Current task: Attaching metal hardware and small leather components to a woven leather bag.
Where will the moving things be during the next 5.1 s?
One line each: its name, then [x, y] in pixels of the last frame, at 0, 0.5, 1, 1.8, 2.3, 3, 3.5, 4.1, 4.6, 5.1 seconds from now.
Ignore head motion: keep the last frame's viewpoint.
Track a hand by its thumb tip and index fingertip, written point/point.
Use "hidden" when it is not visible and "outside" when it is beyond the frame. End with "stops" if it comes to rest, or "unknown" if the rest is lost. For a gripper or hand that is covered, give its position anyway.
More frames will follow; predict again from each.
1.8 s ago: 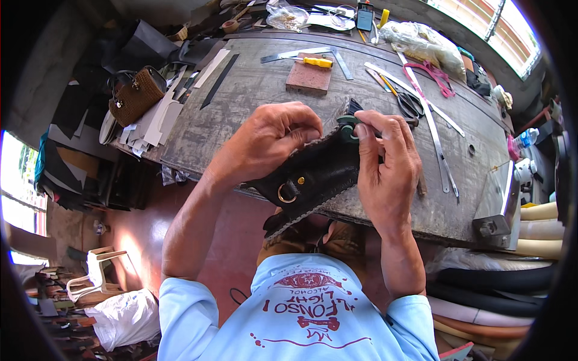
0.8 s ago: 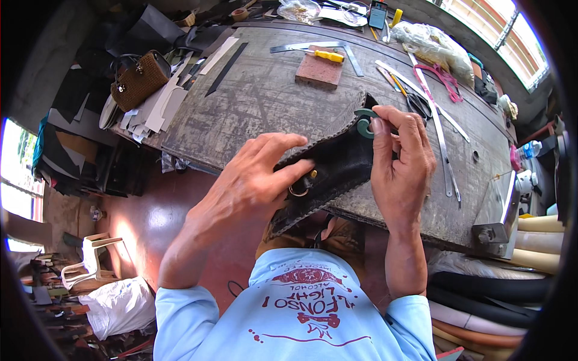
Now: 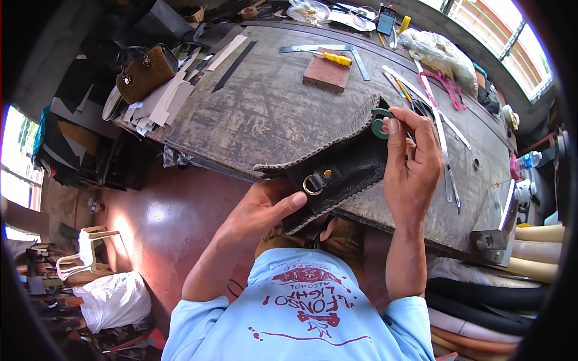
grey woven bag with black leather sides: [331, 168] [354, 159] [354, 167] [304, 174] [320, 167] [340, 157] [346, 154] [351, 151] [347, 148] [353, 149]
green mosquito coil piece: [380, 124] [405, 139] [352, 129] [286, 144] [306, 135] [325, 119] [329, 118] [333, 114] [347, 100] [348, 101]
left hand: [306, 194]/[314, 185] [340, 163]/[353, 172] [367, 171]/[373, 175] [280, 156]/[263, 143] [295, 141]/[286, 135] [313, 141]/[305, 135] [320, 140]/[314, 130] [325, 137]/[319, 125] [296, 131]/[291, 118] [315, 134]/[312, 121]
right hand: [394, 120]/[394, 110] [418, 137]/[417, 127] [368, 120]/[364, 113] [295, 137]/[293, 126] [317, 127]/[313, 116] [336, 114]/[322, 97] [341, 118]/[325, 100] [348, 115]/[325, 95] [356, 96]/[345, 78] [356, 96]/[348, 79]

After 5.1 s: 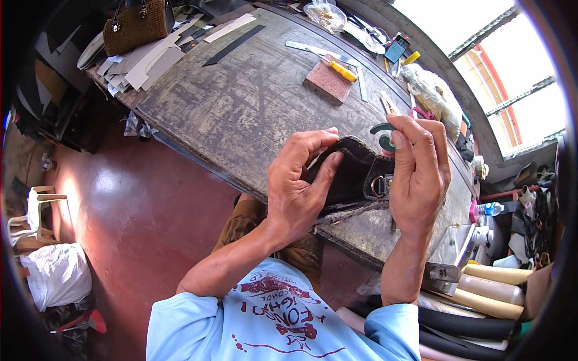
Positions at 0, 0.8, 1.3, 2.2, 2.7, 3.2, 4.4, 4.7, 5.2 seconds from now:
grey woven bag with black leather sides: [359, 179] [367, 183] [367, 182] [392, 169] [329, 164] [333, 167] [327, 171] stops
green mosquito coil piece: [385, 137] [367, 141] [363, 141] [388, 269] [390, 271] [388, 272] [304, 223] [303, 223] [314, 224]
left hand: [333, 155]/[334, 142] [350, 158]/[348, 147] [352, 157]/[351, 146] [371, 206]/[381, 196] [287, 216]/[292, 210] [273, 203]/[295, 189] [286, 233]/[293, 226] [287, 235]/[294, 228] [257, 222]/[260, 216]
right hand: [394, 136]/[394, 117] [378, 145]/[377, 123] [376, 152]/[372, 126] [391, 268]/[393, 266] [394, 267]/[396, 265] [396, 267]/[395, 266] [307, 229]/[315, 218] [305, 232]/[313, 218] [316, 229]/[323, 217]

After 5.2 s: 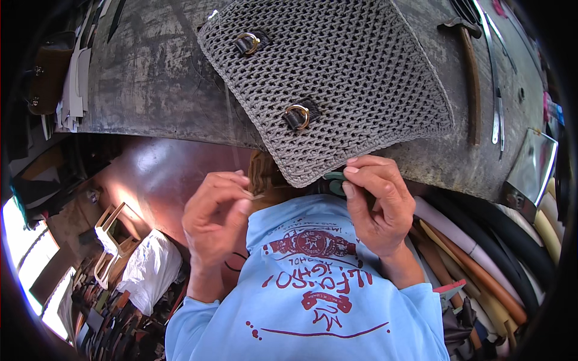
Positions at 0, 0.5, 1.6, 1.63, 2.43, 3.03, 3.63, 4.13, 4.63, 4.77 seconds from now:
grey woven bag with black leather sides: [327, 79] [327, 79] [328, 78] [328, 78] [331, 71] [358, 48] [338, 69] [316, 63] [322, 64] [322, 63]
green mosquito coil piece: [335, 183] [339, 182] [301, 187] [301, 186] [455, 195] [458, 185] [457, 184] [457, 185] [460, 203] [464, 197]
left hand: [249, 201]/[247, 195] [287, 195]/[274, 169] [285, 191]/[282, 185] [285, 191]/[282, 186] [289, 162]/[301, 168] [284, 138]/[319, 151] [303, 154]/[286, 157] [375, 144]/[379, 136] [360, 140]/[361, 136] [357, 138]/[361, 126]
right hand: [343, 186]/[348, 173] [348, 182]/[354, 171] [315, 187]/[312, 178] [315, 187]/[311, 178] [464, 191]/[464, 185] [465, 183]/[463, 179] [465, 182]/[463, 178] [465, 182]/[463, 178] [466, 198]/[466, 194] [472, 194]/[473, 191]

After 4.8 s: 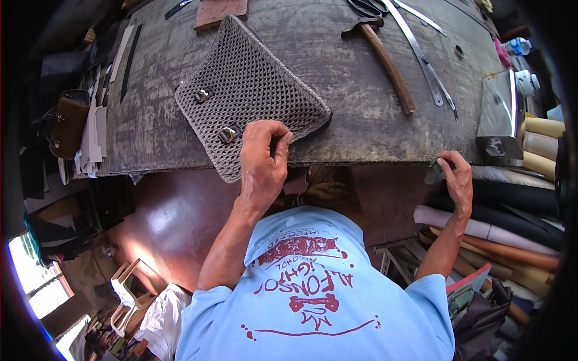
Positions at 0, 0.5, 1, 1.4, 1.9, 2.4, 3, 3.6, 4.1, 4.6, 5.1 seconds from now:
grey woven bag with black leather sides: [251, 96] [251, 98] [251, 101] [252, 102] [252, 105] [254, 106] [248, 104] [261, 101] [265, 106] stops
green mosquito coil piece: [435, 169] [333, 161] [311, 150] [304, 144] [305, 146] [304, 148] [295, 157] [334, 112] stops
left hand: [289, 138]/[285, 127] [286, 148]/[279, 134] [288, 145]/[280, 138] [288, 155]/[281, 146] [290, 150]/[281, 144] [290, 153]/[282, 146] [189, 158]/[195, 152] [239, 148]/[254, 147] [271, 180]/[277, 185] [269, 191]/[272, 189] [272, 180]/[275, 178]
right hand: [441, 162]/[442, 160] [344, 159]/[344, 149] [320, 150]/[326, 132] [313, 142]/[316, 131] [313, 155]/[307, 140] [313, 157]/[307, 142] [304, 154]/[302, 143] [344, 99]/[342, 90] unknown

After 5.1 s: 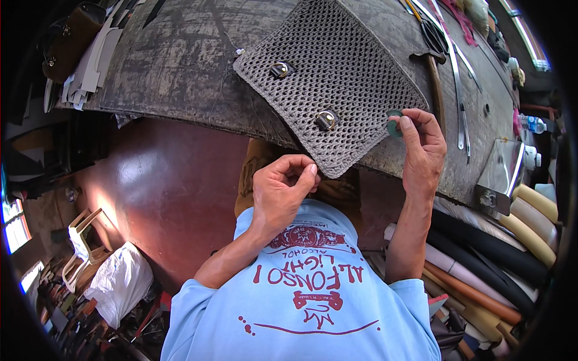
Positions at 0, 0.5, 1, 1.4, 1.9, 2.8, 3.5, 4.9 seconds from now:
grey woven bag with black leather sides: [331, 88] [331, 88] [331, 88] [332, 85] [333, 59] [373, 40] [357, 57] [351, 57]
green mosquito coil piece: [394, 123] [395, 123] [395, 124] [394, 132] [398, 138] [490, 61] [460, 110] [461, 96]
left hand: [315, 167]/[316, 165] [301, 176]/[302, 168] [315, 168]/[314, 167] [308, 162]/[311, 157] [348, 129]/[350, 117] [411, 8]/[437, 3] [437, 85]/[431, 69] [441, 87]/[439, 80]

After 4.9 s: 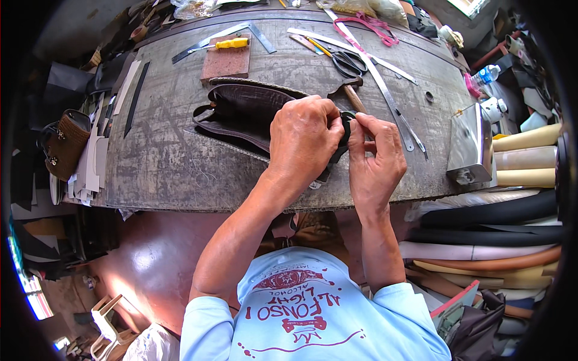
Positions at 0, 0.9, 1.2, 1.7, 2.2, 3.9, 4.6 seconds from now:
grey woven bag with black leather sides: [269, 128] [280, 130] [283, 133] [281, 134] [284, 129] [302, 119] [294, 116]
green mosquito coil piece: [350, 119] [409, 216] [409, 208] [410, 208] [410, 207] [304, 185] [220, 131]
left hand: [335, 120]/[333, 115] [179, 190]/[174, 188] [273, 112]/[283, 86] [287, 133]/[277, 113] [318, 160]/[280, 115] [213, 132]/[214, 128] [218, 131]/[219, 127]
right hand: [354, 123]/[358, 115] [414, 207]/[416, 202] [415, 202]/[416, 197] [416, 205]/[417, 201] [415, 202]/[417, 198] [312, 187]/[310, 171] [228, 136]/[219, 129]

